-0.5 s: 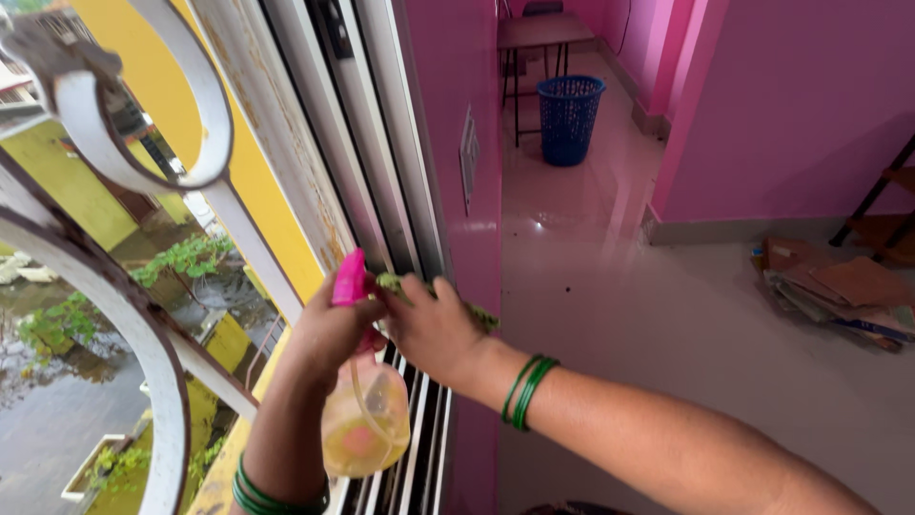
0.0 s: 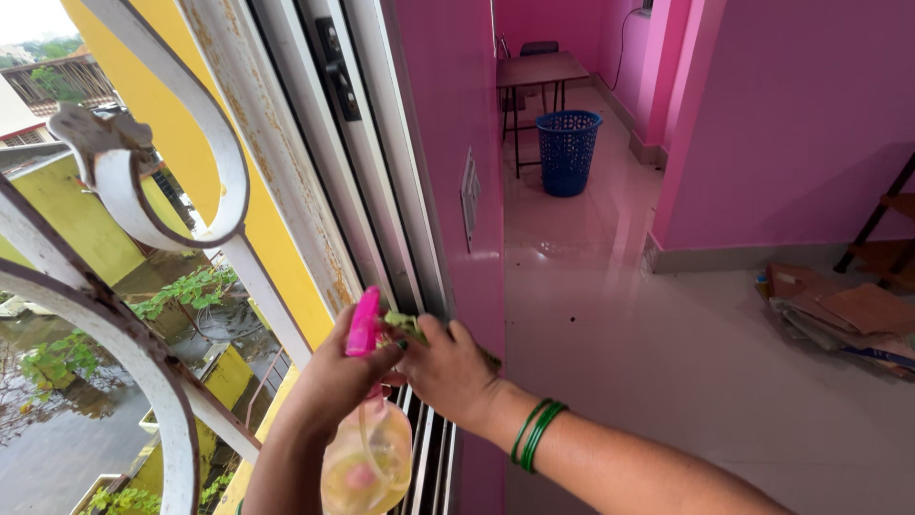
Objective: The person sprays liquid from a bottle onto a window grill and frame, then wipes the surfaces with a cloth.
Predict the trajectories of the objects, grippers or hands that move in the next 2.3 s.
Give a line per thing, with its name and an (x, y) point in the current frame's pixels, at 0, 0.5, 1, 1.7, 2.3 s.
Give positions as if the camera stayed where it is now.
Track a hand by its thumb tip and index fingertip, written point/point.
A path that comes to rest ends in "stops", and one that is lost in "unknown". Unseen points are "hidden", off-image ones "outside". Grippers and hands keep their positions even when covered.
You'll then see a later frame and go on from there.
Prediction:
clear spray bottle with pink nozzle: (366, 415) (374, 408) (365, 391) (356, 368) (355, 345)
green cloth: (415, 330) (413, 316) (394, 313) (377, 243) (354, 202)
left hand: (398, 345)/(378, 308) (412, 386)/(384, 311) (392, 355)/(375, 304) (388, 340)/(365, 291) (384, 317)/(354, 261)
right hand: (420, 370)/(412, 354) (425, 358)/(396, 334) (413, 349)/(386, 326) (396, 289)/(369, 253) (370, 248)/(344, 210)

